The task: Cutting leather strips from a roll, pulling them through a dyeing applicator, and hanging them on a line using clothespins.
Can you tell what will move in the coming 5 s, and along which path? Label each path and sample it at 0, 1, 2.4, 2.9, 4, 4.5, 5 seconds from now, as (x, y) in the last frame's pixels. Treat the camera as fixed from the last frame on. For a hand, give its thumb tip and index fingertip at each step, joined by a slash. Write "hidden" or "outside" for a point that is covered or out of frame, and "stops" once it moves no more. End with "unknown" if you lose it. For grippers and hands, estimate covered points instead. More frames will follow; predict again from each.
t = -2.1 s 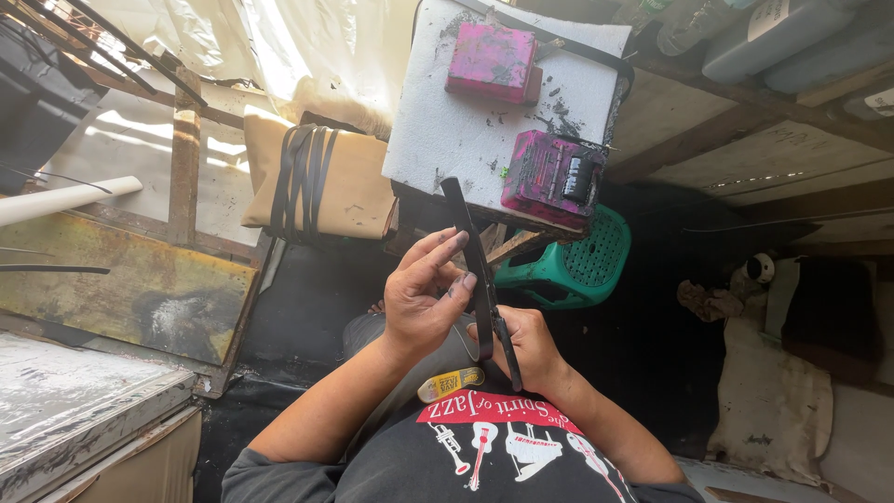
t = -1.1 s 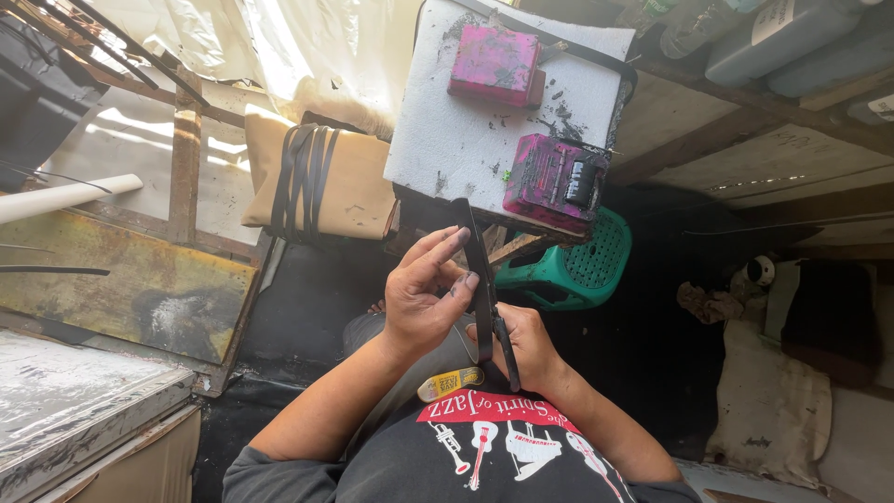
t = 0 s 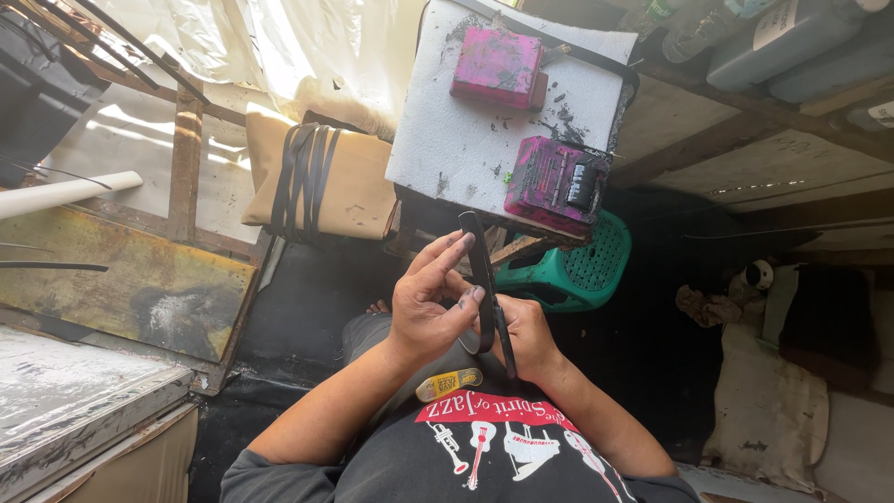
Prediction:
black metal scissors: (499, 313) (501, 296) (479, 316) (484, 320) (487, 318) (490, 324) (489, 326)
long black leather strip: (481, 268) (467, 284) (432, 229) (436, 233) (444, 238) (446, 244) (446, 247)
left hand: (477, 294)/(466, 242) (462, 287)/(457, 254) (447, 275)/(427, 225) (451, 280)/(433, 231) (450, 278)/(444, 242) (455, 287)/(437, 237) (452, 289)/(436, 238)
right hand: (457, 312)/(482, 334) (477, 303)/(491, 327) (464, 349)/(479, 355) (467, 345)/(491, 365) stops

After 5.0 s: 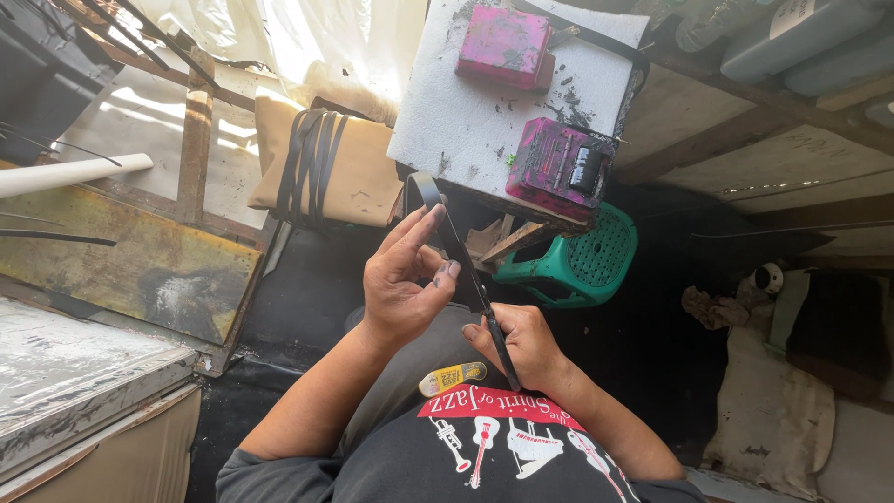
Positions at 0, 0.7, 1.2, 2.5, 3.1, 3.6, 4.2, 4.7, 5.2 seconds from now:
black metal scissors: (486, 307) (480, 299) (487, 304) (479, 288) (485, 299) (482, 306) (484, 316) (482, 293) (634, 64)
long black leather strip: (446, 226) (438, 229) (454, 244) (429, 243) (459, 251) (455, 265) (453, 263) (438, 273) (363, 160)
left hand: (451, 269)/(435, 217) (444, 258)/(420, 196) (454, 273)/(437, 210) (420, 245)/(385, 173) (443, 263)/(428, 210) (436, 252)/(428, 213) (446, 271)/(424, 218) (421, 266)/(413, 219) (389, 254)/(390, 242)
right hand: (467, 319)/(487, 345) (463, 323)/(481, 337) (463, 320)/(483, 338) (463, 318)/(477, 323) (462, 316)/(485, 337) (460, 324)/(481, 342) (458, 325)/(481, 344) (462, 314)/(483, 331) (622, 98)/(660, 63)

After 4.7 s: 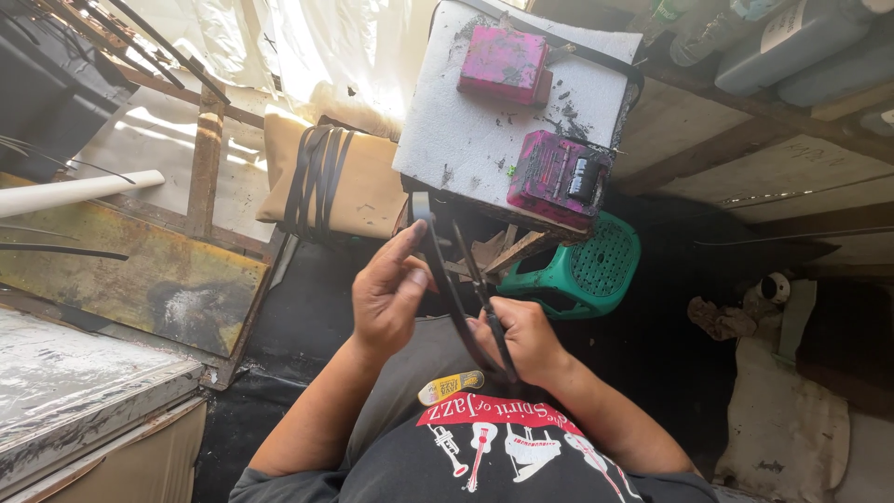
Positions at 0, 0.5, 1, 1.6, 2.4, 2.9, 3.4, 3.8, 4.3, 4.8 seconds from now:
black metal scissors: (485, 300) (628, 78) (575, 75) stops
long black leather strip: (441, 279) (369, 172) (371, 180) (501, 218) (588, 305) (564, 252) (513, 267) (510, 270) (505, 257) (496, 243)
left hand: (424, 273)/(416, 228) (394, 261)/(394, 250) (400, 273)/(399, 261) (482, 303)/(481, 294) (483, 316)/(489, 300) (490, 285)/(504, 276) (456, 261)/(462, 255) (437, 271)/(441, 269) (437, 256)/(441, 252) (440, 242)/(444, 240)
right hand: (465, 320)/(486, 337) (616, 111)/(651, 77) (591, 84)/(598, 68) (509, 264)/(497, 232) (716, 303)/(719, 288) (655, 258)/(651, 254) (616, 233)/(611, 228) (622, 185)/(613, 199) (623, 171)/(622, 201) (635, 172)/(623, 183)

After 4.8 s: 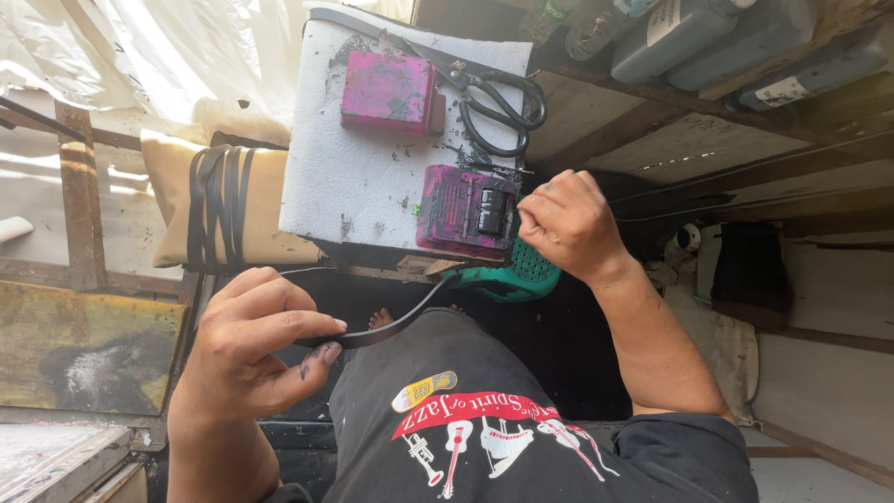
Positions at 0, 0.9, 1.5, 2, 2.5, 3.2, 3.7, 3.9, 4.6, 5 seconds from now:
long black leather strip: (398, 324) (406, 325) (409, 330) (419, 340) (423, 334) (517, 276) (479, 258) (449, 249) (353, 195) (356, 203)
left hand: (334, 337)/(339, 333) (350, 330)/(355, 324) (352, 335)/(358, 329) (374, 365)/(375, 353) (376, 351)/(382, 350) (470, 300)/(466, 295) (420, 264)/(415, 276) (382, 249)/(382, 264) (236, 163)/(242, 190) (272, 186)/(275, 171)
right hand: (540, 199)/(531, 213) (523, 235)/(515, 202) (537, 272)/(529, 242) (505, 285)/(500, 277) (475, 331)/(470, 324) (509, 223)/(523, 200) (494, 212)/(501, 199) (500, 211)/(501, 198) (490, 212)/(482, 208) (484, 215)/(478, 219)

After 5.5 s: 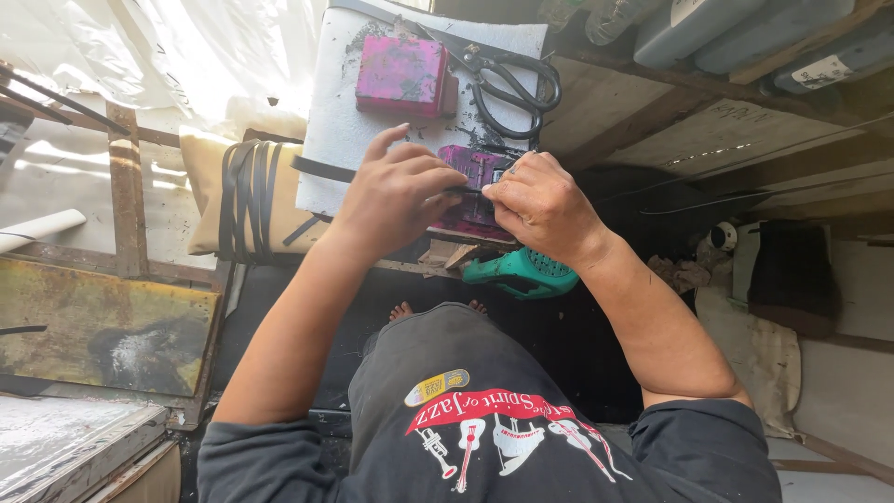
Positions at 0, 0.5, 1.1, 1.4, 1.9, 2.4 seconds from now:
long black leather strip: (332, 172) (342, 169) (356, 170) (512, 198) (547, 207) (578, 219)
left hand: (447, 194)/(457, 181) (464, 190)/(470, 189) (477, 193)/(480, 194) (477, 193)/(482, 195) (480, 195)/(484, 196) (485, 193)/(490, 197)
right hand: (494, 194)/(491, 199) (507, 197)/(503, 205) (539, 203)/(534, 211) (570, 207)/(564, 215) (635, 225)/(629, 234) (691, 240)/(684, 249)

